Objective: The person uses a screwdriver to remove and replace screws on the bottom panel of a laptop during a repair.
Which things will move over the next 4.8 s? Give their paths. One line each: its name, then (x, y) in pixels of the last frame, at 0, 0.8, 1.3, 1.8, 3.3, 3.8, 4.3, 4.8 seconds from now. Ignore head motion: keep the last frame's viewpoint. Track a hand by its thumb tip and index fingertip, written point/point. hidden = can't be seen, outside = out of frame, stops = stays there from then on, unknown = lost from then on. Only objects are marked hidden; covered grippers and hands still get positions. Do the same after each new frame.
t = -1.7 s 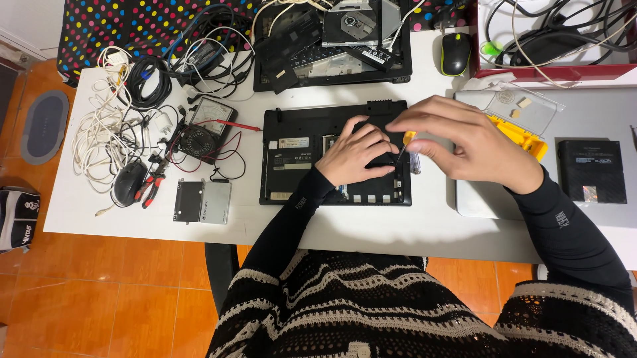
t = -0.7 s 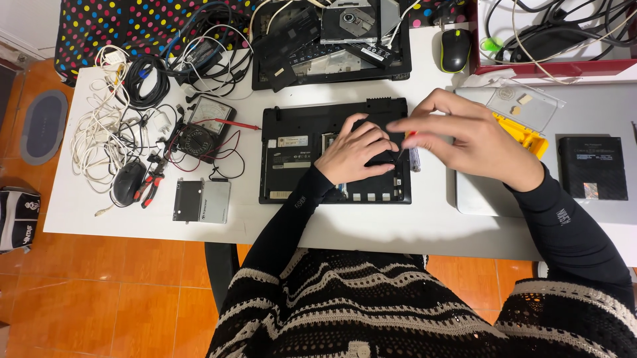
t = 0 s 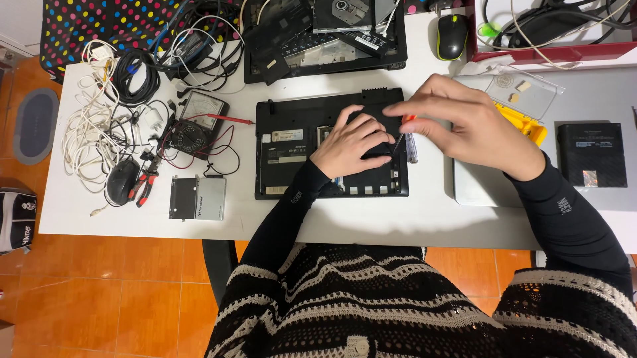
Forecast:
right hand: (406, 133)/(391, 112) (411, 121)/(397, 104) (404, 129)/(395, 107) stops

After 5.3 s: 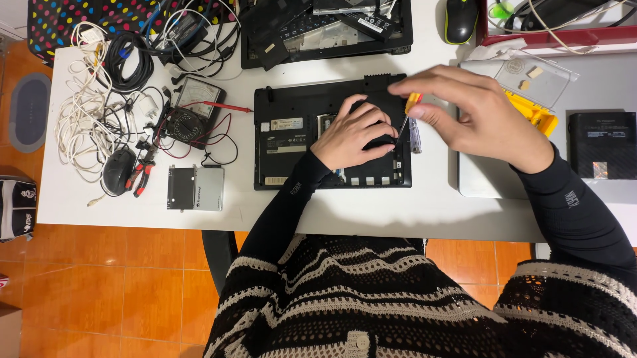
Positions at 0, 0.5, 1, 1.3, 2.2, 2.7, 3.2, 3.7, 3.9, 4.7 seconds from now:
yellow and red screwdriver: (410, 106) (411, 110) (411, 110) (412, 109) (415, 105) (422, 94) (437, 83) (434, 89) (435, 89) (430, 98)
left hand: (392, 148)/(389, 138) (392, 148)/(389, 140) (394, 146)/(389, 140) (395, 148)/(391, 139) (395, 142)/(391, 131) (391, 142)/(385, 133) (392, 147)/(390, 138) (392, 155)/(391, 152) (392, 157)/(390, 153) (388, 161)/(382, 151)
right hand: (406, 120)/(394, 92) (406, 121)/(398, 101) (405, 124)/(396, 99) (407, 124)/(397, 100) (412, 115)/(403, 87) (418, 102)/(414, 77) (437, 97)/(437, 72) (425, 93)/(426, 68) (425, 96)/(427, 70) (421, 106)/(421, 84)

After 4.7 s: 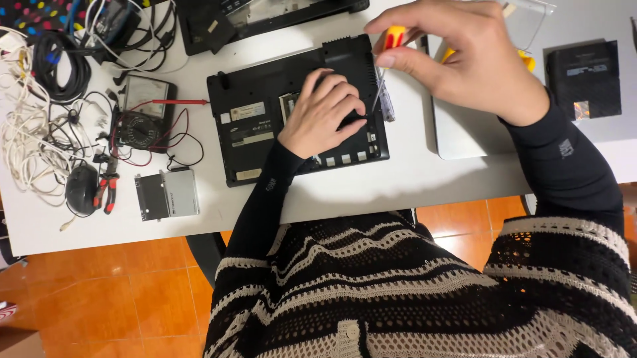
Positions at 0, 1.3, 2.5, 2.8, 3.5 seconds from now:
yellow and red screwdriver: (390, 48) (380, 71) (380, 71) (381, 69) (386, 64)
right hand: (382, 59)/(377, 32) (375, 78)/(361, 57) (375, 78)/(366, 60) (376, 75)/(362, 54) (388, 67)/(376, 48)

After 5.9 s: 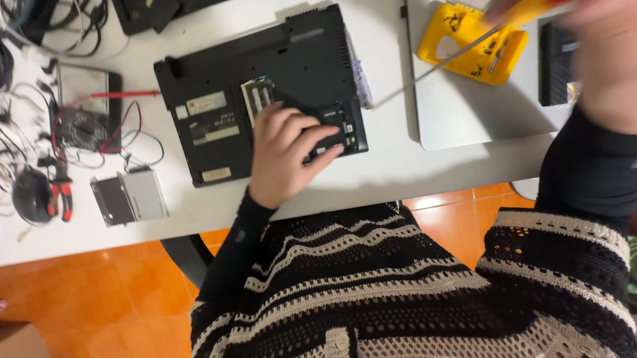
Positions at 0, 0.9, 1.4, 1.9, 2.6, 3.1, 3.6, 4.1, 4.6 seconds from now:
yellow and red screwdriver: (503, 25) (392, 84) (386, 92) (378, 100) (376, 103) (376, 107) (374, 109) (374, 113) (369, 129)
left hand: (337, 145)/(329, 129) (331, 167)/(331, 161) (332, 168)/(328, 161) (337, 170)/(329, 161) stops
right hand: (466, 41)/outside (397, 77)/(399, 47) (389, 89)/(387, 54) (379, 100)/(378, 67) (378, 103)/(375, 72) (377, 109)/(377, 82) (372, 114)/(372, 86) (373, 118)/(369, 85) (375, 141)/(364, 111)

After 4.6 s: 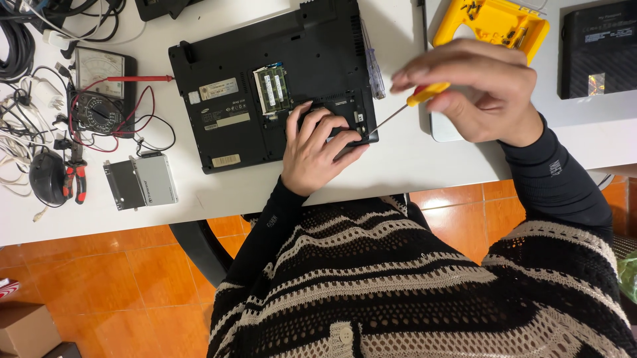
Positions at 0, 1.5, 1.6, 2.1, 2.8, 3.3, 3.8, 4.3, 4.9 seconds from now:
yellow and red screwdriver: (418, 97) (394, 148) (389, 147) (390, 136) (403, 115) (401, 112) (402, 111) (405, 113) (406, 116)
left hand: (365, 147)/(353, 138) (367, 149)/(354, 139) (367, 150)/(354, 139) (370, 150)/(357, 140) (370, 149)/(357, 140) (370, 148)/(356, 140) (370, 147)/(356, 140) (370, 148)/(357, 139) (366, 130)/(354, 123)
right hand: (424, 110)/(414, 78) (387, 162)/(383, 141) (387, 157)/(385, 139) (391, 139)/(383, 122) (407, 117)/(404, 91) (408, 115)/(406, 88) (408, 114)/(405, 87) (410, 112)/(407, 89) (407, 116)/(410, 92)

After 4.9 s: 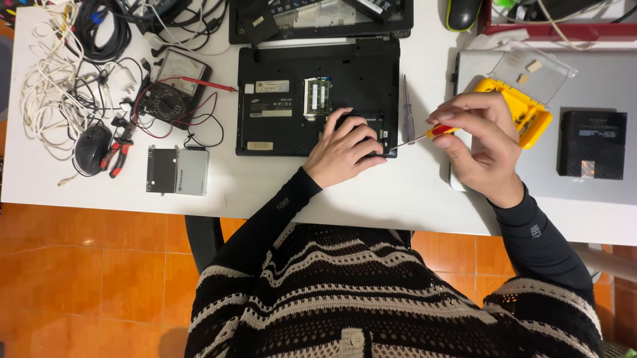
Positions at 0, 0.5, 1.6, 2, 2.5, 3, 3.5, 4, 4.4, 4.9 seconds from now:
yellow and red screwdriver: (434, 133) (423, 124) (424, 125) (422, 128) (422, 128) (425, 124) (429, 123) (465, 110) (484, 107) (486, 110)
left hand: (384, 162)/(373, 155) (382, 164)/(370, 155) (384, 149)/(383, 139) (384, 148)/(382, 141) (386, 143)/(380, 132) (377, 138)/(382, 126) (386, 144)/(378, 132) (377, 139)/(377, 134) (375, 139)/(375, 133) (374, 143)/(374, 138)
right hand: (435, 134)/(441, 115) (423, 128)/(425, 106) (425, 132)/(430, 108) (423, 134)/(428, 112) (417, 139)/(425, 114) (425, 129)/(431, 108) (430, 128)/(437, 106) (476, 112)/(497, 88) (501, 107)/(525, 85) (504, 107)/(530, 88)

